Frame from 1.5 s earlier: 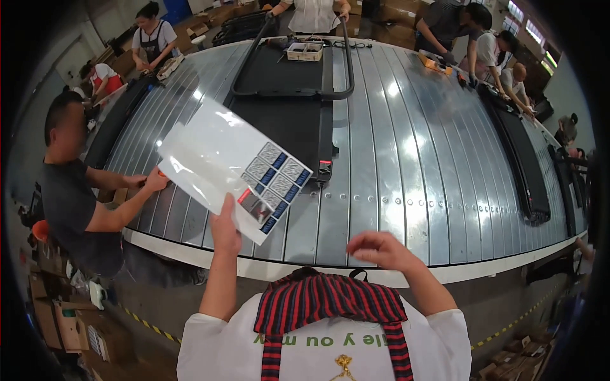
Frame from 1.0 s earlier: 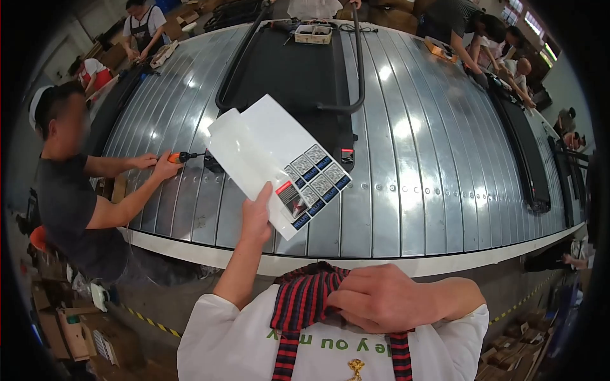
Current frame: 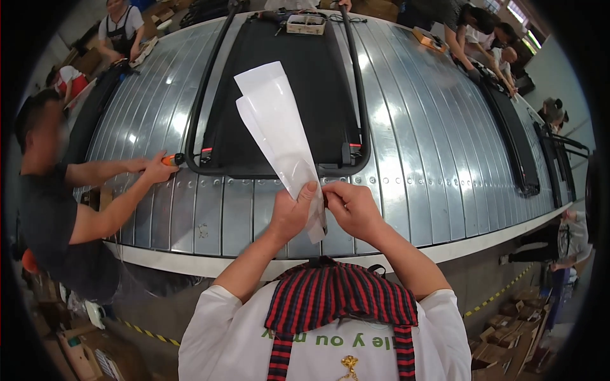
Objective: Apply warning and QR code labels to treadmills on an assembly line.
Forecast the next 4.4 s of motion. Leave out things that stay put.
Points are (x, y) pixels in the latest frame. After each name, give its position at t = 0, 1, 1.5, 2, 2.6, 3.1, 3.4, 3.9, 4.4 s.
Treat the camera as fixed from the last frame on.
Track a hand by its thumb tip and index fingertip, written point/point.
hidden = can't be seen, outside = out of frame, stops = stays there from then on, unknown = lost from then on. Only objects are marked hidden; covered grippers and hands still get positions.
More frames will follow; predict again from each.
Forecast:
white QR code label sheet: (286, 138) (342, 134) (339, 159) (340, 175) (333, 190) (336, 184) stops
narrow glossy label backing strip: (284, 152) (332, 145) hidden hidden (345, 182) (353, 175) stops
red and black warning label: (338, 200) (334, 198) (323, 219) (410, 154) (353, 138) stops
left hand: (313, 183)/(317, 190) (332, 196)/(334, 190) (330, 202)/(326, 200) (306, 202)/(303, 195) (315, 169)/(317, 169) (324, 160)/(328, 159) (326, 159)/(330, 158) (328, 158)/(330, 159) (332, 159)/(333, 159)
right hand: (325, 196)/(326, 193) (347, 187)/(345, 182) (335, 213)/(329, 207) (420, 162)/(422, 163) (358, 136)/(361, 141) (355, 137)/(358, 140) (354, 136)/(357, 139) (355, 137)/(357, 140) (356, 137)/(365, 131)

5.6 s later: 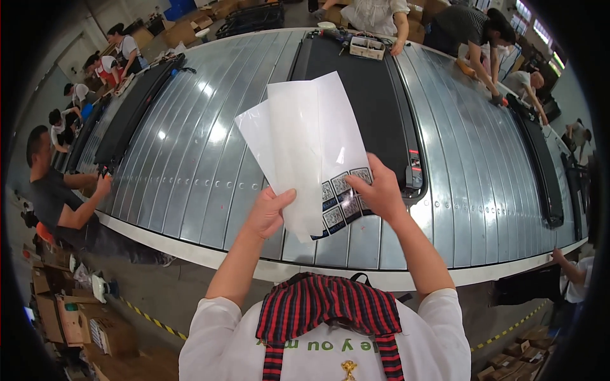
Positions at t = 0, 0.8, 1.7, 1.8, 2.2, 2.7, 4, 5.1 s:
white QR code label sheet: (315, 152) (228, 154) (224, 166) (222, 167) (232, 161) (259, 158) (248, 196) (261, 182)
narrow glossy label backing strip: (295, 160) (233, 154) (228, 166) (226, 168) (228, 160) (246, 171) hidden hidden
blue and white QR code label: hidden hidden hidden hidden (223, 175) (171, 188) (271, 131) (272, 132)
left hand: (293, 190)/(300, 180) (230, 183)/(242, 175) (223, 194)/(235, 185) (222, 195)/(235, 186) (216, 179)/(223, 170) (245, 187)/(249, 186) (249, 180)/(249, 182) (261, 168)/(263, 169)
right hand: (346, 183)/(345, 169) (248, 187)/(246, 182) (241, 197)/(241, 195) (243, 197)/(242, 196) (274, 174)/(275, 175) (234, 187)/(233, 183) (296, 146)/(298, 149) (297, 149)/(298, 152)

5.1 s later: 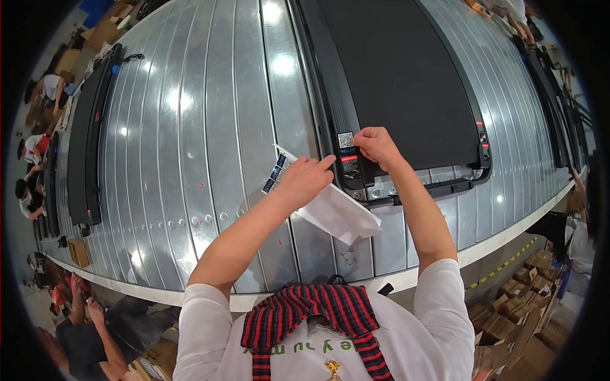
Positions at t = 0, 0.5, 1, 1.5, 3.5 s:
white QR code label sheet: (324, 202) (324, 198) (312, 275) (269, 321) outside
blue and white QR code label: (346, 143) (340, 135) (317, 278) outside outside
left hand: (317, 182)/(320, 181) (322, 174)/(321, 174) (297, 265)/(296, 262) (264, 330)/(259, 327) outside
right hand: (355, 141)/(356, 144) (349, 139)/(353, 134) (349, 157)/(355, 138) (271, 335)/(242, 322) unknown

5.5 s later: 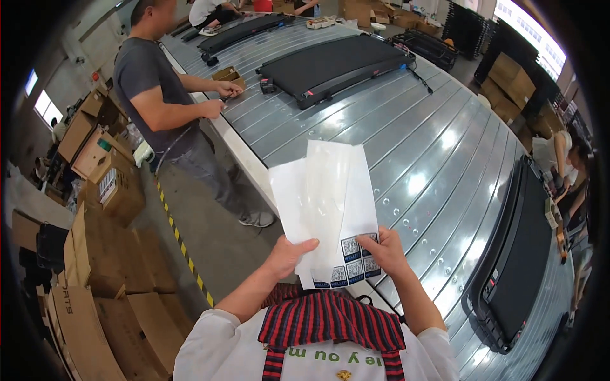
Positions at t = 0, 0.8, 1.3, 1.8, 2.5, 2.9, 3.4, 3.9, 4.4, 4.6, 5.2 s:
white QR code label sheet: (329, 214) (221, 201) (165, 201) (131, 193) (135, 166) (124, 157) (120, 150) (135, 148) (139, 148) (135, 150) (116, 137)
narrow glossy label backing strip: (322, 211) (221, 210) (170, 219) (128, 220) (117, 161) (90, 182) (88, 207) (88, 207) (88, 207) (88, 207) hidden
strip of red and black warning labels: hidden hidden hidden (107, 191) (107, 191) (107, 191) (107, 191) (112, 197) (113, 198) (109, 196) (121, 134)
left hand: (315, 241)/(317, 227) (199, 229)/(204, 230) (154, 229)/(158, 232) (119, 219)/(121, 219) (102, 171)/(103, 170) (84, 186)/(84, 187) (94, 185)/(93, 186) (119, 185)/(114, 188) (114, 192)/(115, 194) (110, 190)/(110, 193) (107, 148)/(108, 147)
right hand: (359, 239)/(356, 238) (236, 207)/(241, 207) (173, 198)/(177, 197) (135, 186)/(138, 185) (140, 159)/(141, 159) (126, 150)/(128, 150) (119, 147)/(121, 147) (132, 144)/(134, 145) (138, 144)/(140, 145) (134, 146)/(136, 146) (120, 137)/(120, 142)

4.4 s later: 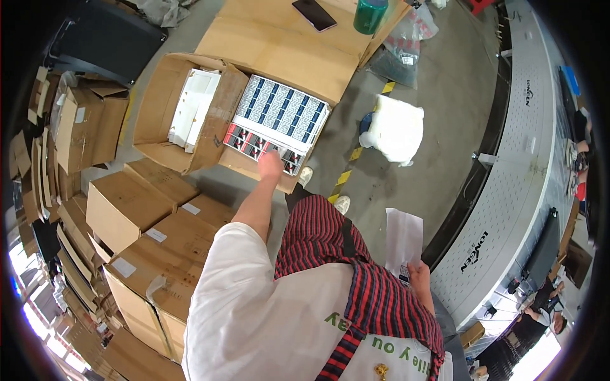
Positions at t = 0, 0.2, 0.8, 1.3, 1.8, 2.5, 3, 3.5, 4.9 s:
white QR code label sheet: (403, 244) (399, 233) (429, 241) (409, 364) outside outside outside outside outside
strip of red and black warning labels: (264, 150) (260, 146) (433, 256) (401, 363) outside outside outside outside outside
left hand: (280, 156)/(278, 158) (274, 150)/(270, 154) (385, 279)/(389, 276) (394, 358)/(410, 360) outside outside outside outside outside
right hand: (408, 265)/(407, 262) (405, 255)/(405, 252) (423, 271)/(410, 257) (379, 376)/(384, 376) outside outside outside outside outside

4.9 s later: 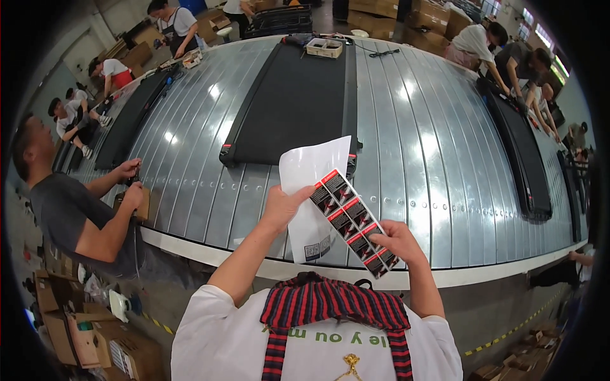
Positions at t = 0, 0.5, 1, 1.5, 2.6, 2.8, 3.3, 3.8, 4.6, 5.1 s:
white QR code label sheet: (310, 195) (305, 204) (304, 208) (283, 205) (263, 196) (254, 191) (259, 198) (257, 199) (263, 205) (320, 205)
strip of red and black warning labels: (355, 224) (336, 224) (333, 219) (297, 220) (279, 194) (274, 194) (270, 178) (270, 174) (267, 217) (325, 234)
red and black warning label: hidden hidden hidden hidden hidden (296, 168) (239, 203) (224, 206) (281, 159) (317, 175)
left hand: (312, 188)/(310, 184) (305, 204)/(309, 196) (300, 203)/(307, 200) (288, 196)/(292, 194) (270, 191)/(271, 185) (251, 180)/(253, 176) (254, 181)/(262, 175) (255, 182)/(265, 177) (261, 205)/(267, 202) (321, 211)/(317, 199)
right hand: (372, 237)/(370, 233) (340, 207)/(339, 206) (335, 206)/(336, 206) (296, 201)/(299, 195) (283, 190)/(279, 193) (312, 170)/(310, 171) (252, 215)/(246, 209) (234, 202)/(228, 196) (297, 194)/(286, 163) (332, 214)/(328, 179)

